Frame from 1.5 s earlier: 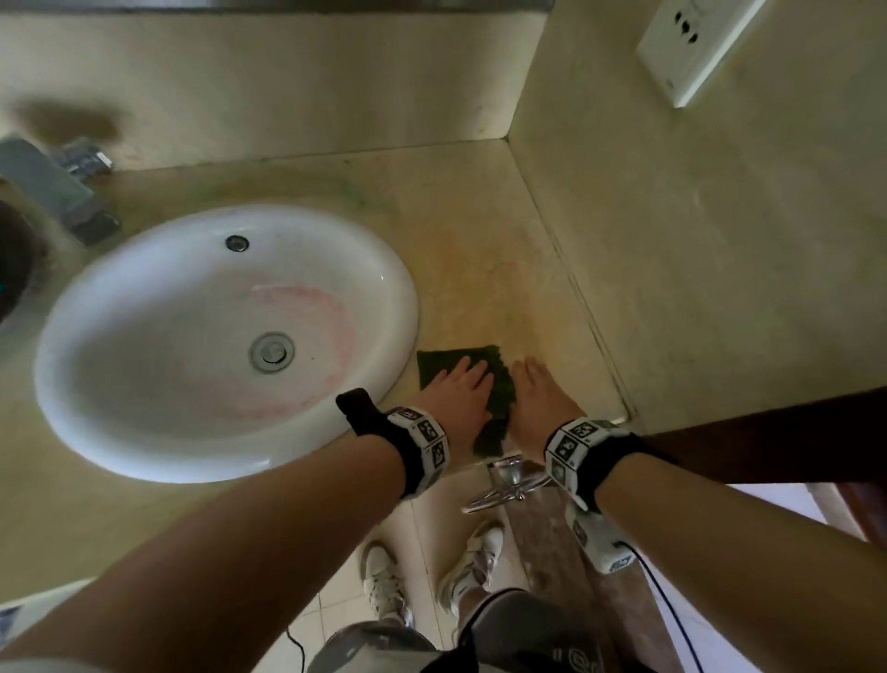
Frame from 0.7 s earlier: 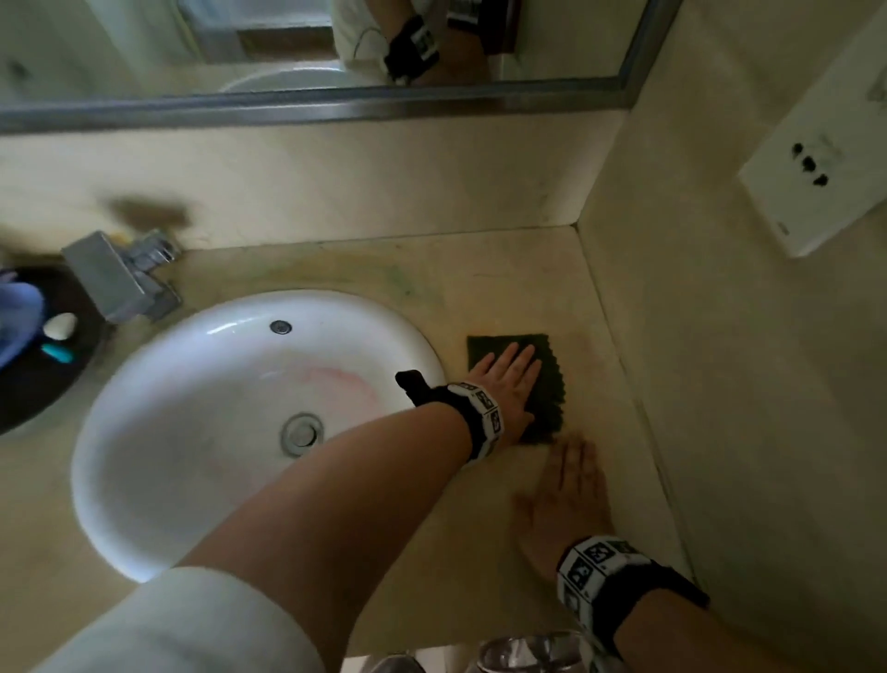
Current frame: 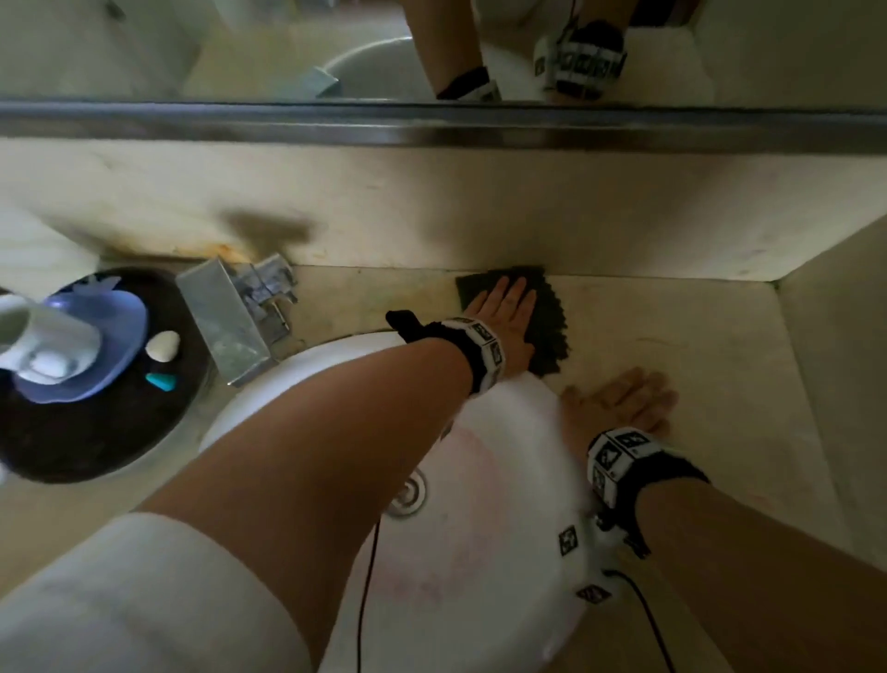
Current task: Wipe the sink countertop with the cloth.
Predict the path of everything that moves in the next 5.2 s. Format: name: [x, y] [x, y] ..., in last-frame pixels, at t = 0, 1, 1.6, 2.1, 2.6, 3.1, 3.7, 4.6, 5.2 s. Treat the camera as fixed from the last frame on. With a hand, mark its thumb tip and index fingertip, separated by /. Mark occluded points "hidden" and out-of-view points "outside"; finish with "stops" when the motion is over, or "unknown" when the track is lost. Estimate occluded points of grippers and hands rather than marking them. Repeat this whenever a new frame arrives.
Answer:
dark green cloth: [516, 318] [470, 315] [361, 296] [345, 297] [343, 295] [540, 328] [545, 327] [626, 357] [630, 401]
left hand: [531, 344]/[528, 290] [508, 329]/[453, 297] [393, 300]/[345, 274] [375, 300]/[319, 279] [380, 299]/[317, 279] [572, 352]/[535, 297] [570, 355]/[543, 295] [643, 399]/[639, 325] [647, 449]/[649, 370]
right hand: [570, 388]/[640, 372] [572, 392]/[640, 369] [572, 394]/[640, 369] [571, 392]/[639, 369] [572, 393]/[638, 367] [574, 387]/[636, 367] [571, 382]/[635, 363] [621, 474]/[724, 415] [620, 472]/[723, 415]

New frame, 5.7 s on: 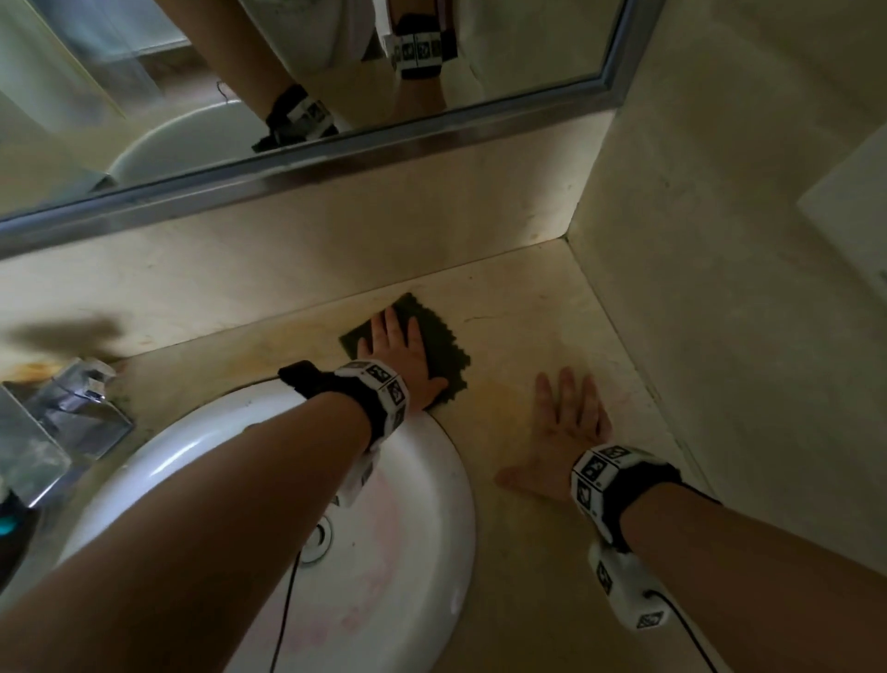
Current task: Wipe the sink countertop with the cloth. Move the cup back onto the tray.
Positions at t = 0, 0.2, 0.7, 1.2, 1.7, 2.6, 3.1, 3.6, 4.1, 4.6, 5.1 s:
dark green cloth: [409, 350] [433, 345] [477, 350] [482, 308] [530, 311] [564, 378] [611, 407] [655, 497] [592, 643] outside outside
left hand: [444, 380]/[410, 316] [465, 379]/[433, 313] [508, 387]/[486, 316] [509, 344]/[491, 276] [555, 350]/[547, 281] [586, 444]/[564, 350] [526, 503]/[506, 400] [555, 586]/[538, 470] [554, 661]/[551, 550] outside outside
right hand: [491, 477]/[545, 374] [490, 477]/[545, 372] [489, 476]/[545, 372] [491, 479]/[543, 374] [494, 478]/[543, 373] [572, 410]/[582, 348] [588, 443]/[598, 387] [682, 574]/[637, 490] outside/[566, 657] outside outside

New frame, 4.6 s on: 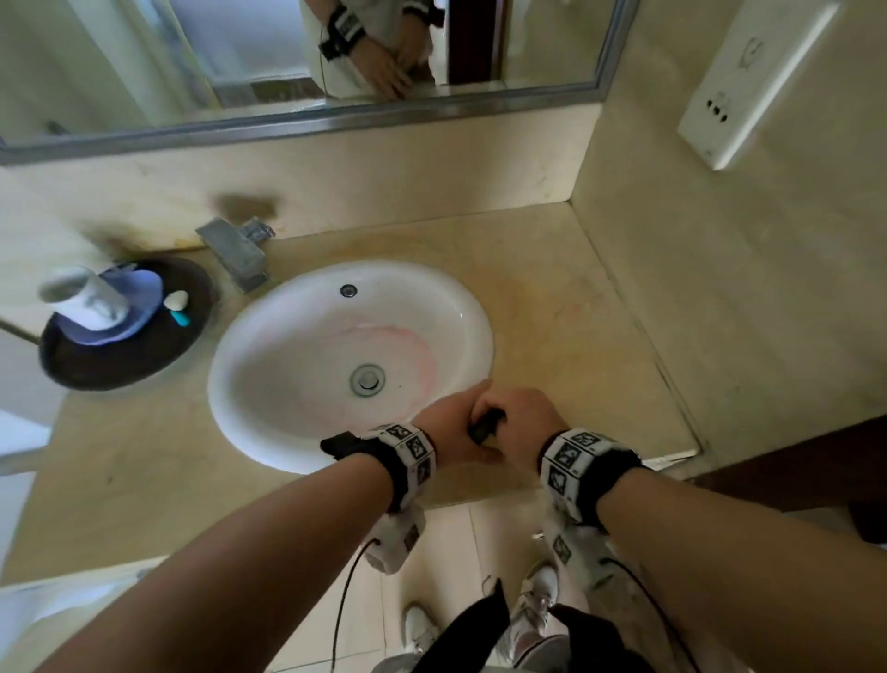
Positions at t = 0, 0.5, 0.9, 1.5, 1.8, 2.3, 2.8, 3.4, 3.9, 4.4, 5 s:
dark green cloth: [485, 426] [381, 364] [368, 332] [344, 312] [325, 322] [352, 354] [222, 437] [205, 435] stops
white mug: [85, 298] [85, 298] [85, 298] [85, 298] [85, 298] [85, 298] [85, 298] [85, 298] [85, 298] [95, 299] [80, 265]
blue apple-shaped saucer: [111, 307] [111, 307] [111, 307] [111, 307] [111, 307] [111, 307] [111, 307] [111, 307] [111, 307] [118, 305] [112, 269]
left hand: [502, 455]/[497, 390] [380, 372]/[376, 372] [364, 330]/[357, 322] [344, 321]/[333, 312] [328, 335]/[309, 323] [338, 352]/[337, 346] [187, 426]/[189, 431] [85, 353]/[81, 367] [70, 329]/[72, 339] [90, 329]/[70, 329] [88, 307]/[70, 298]
right hand: [503, 423]/[470, 421] [383, 375]/[367, 340] [373, 337]/[371, 345] [327, 310]/[356, 320] [306, 313]/[347, 328] [354, 349]/[372, 360] [225, 418]/[244, 421] [187, 371]/[205, 376] [134, 318]/[142, 328] [133, 325]/[149, 329] [135, 286]/[144, 290]

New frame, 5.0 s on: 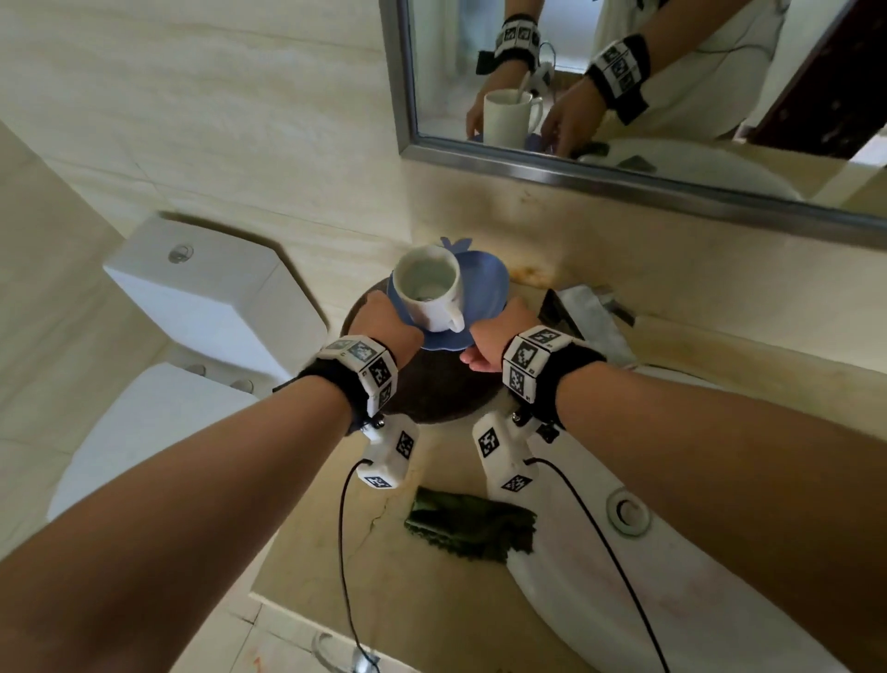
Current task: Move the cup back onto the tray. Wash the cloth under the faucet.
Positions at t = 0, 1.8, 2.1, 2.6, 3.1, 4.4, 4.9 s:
dark green cloth: [471, 523] [471, 523] [471, 523] [471, 523] [471, 523] [621, 426] [602, 400]
white mug: [430, 287] outside stops
blue apple-shaped saucer: [450, 297] outside outside stops
left hand: [419, 334]/[401, 313] outside outside [809, 466]/[793, 428] [480, 468]/[498, 454] [632, 425]/[626, 408] [620, 391]/[609, 373]
right hand: [472, 331]/[472, 333] outside outside [835, 460]/[833, 476] [557, 465]/[561, 478] [649, 439]/[641, 444] [622, 318]/[631, 339]

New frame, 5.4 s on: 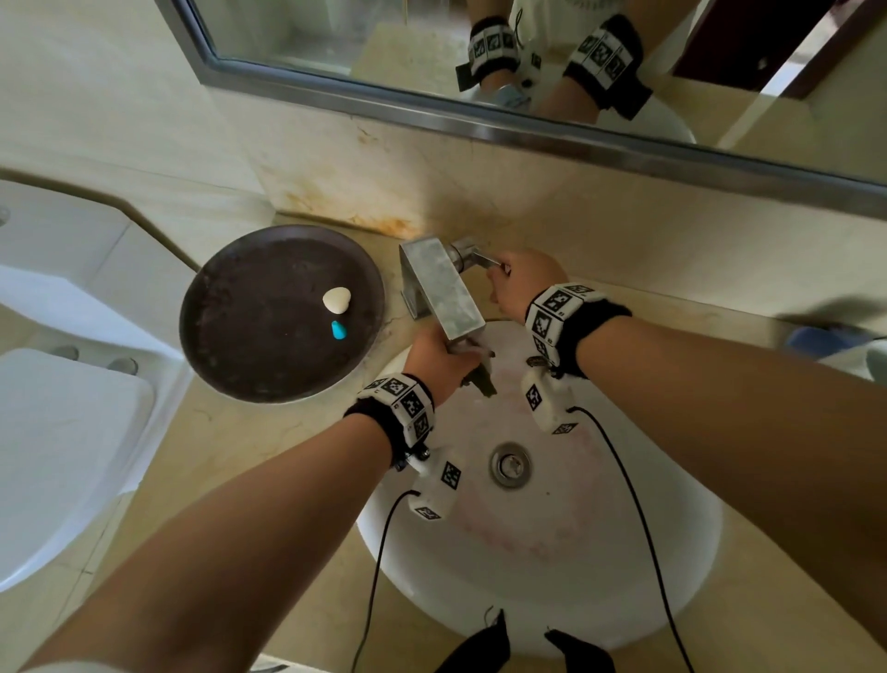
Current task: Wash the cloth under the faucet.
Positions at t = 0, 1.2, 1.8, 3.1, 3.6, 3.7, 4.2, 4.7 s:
dark green cloth: [474, 366] [452, 351] [472, 344] [467, 369] [463, 358] [462, 356] [459, 346] [465, 357]
left hand: [477, 350]/[479, 342] [455, 357]/[461, 346] [470, 386]/[485, 373] [463, 366]/[474, 350] [455, 368]/[449, 360] [455, 362]/[449, 359] [460, 359]/[461, 324] [461, 345]/[470, 329]
right hand: [492, 266]/[489, 277] [459, 343]/[461, 363] [455, 348]/[454, 341] [455, 395]/[452, 390] [463, 359]/[465, 359] [465, 358]/[469, 359] [453, 359]/[461, 342] [466, 354]/[478, 328]

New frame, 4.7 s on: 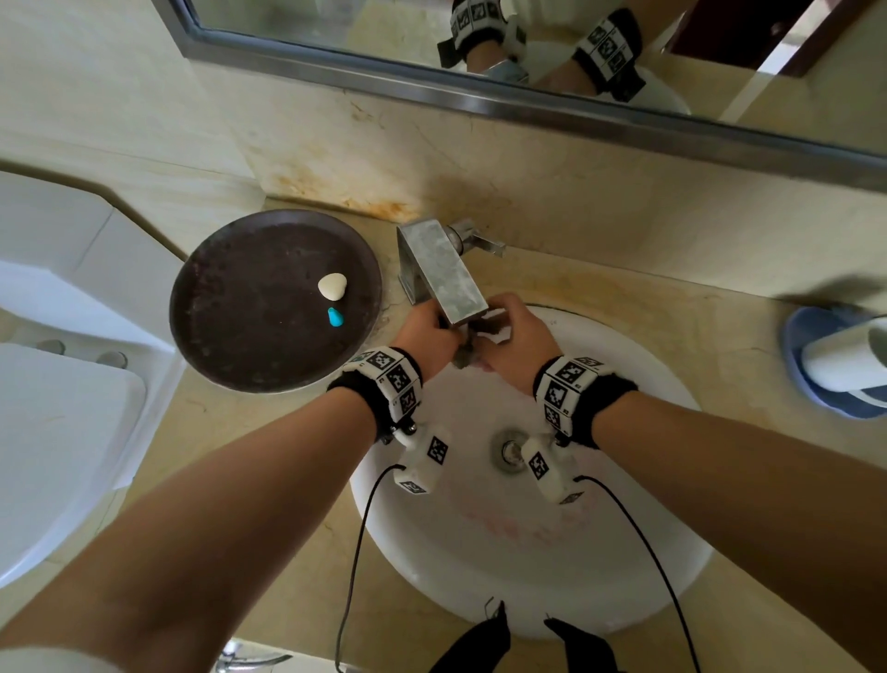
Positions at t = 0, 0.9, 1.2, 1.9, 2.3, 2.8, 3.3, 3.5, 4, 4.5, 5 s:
dark green cloth: [467, 341] [463, 353] [463, 355] [508, 371] [548, 385] [549, 393] [550, 400] [546, 407] [552, 401] [557, 395] [522, 424]
left hand: [462, 329]/[471, 313] [478, 324]/[477, 331] [482, 316]/[474, 326] [518, 368]/[520, 344] [542, 419]/[573, 348] [544, 394]/[547, 386] [526, 408]/[525, 424] [527, 408]/[520, 413] [525, 433]/[575, 376] [536, 403]/[530, 401] [508, 424]/[511, 424]
right hand: [467, 339]/[478, 312] [497, 299]/[501, 237] [497, 305]/[501, 236] [473, 426]/[488, 344] [539, 415]/[543, 419] [543, 430]/[556, 443] [556, 418]/[548, 414] [556, 418]/[550, 426] [534, 468]/[576, 463] [541, 434]/[544, 426] [538, 435]/[537, 452]

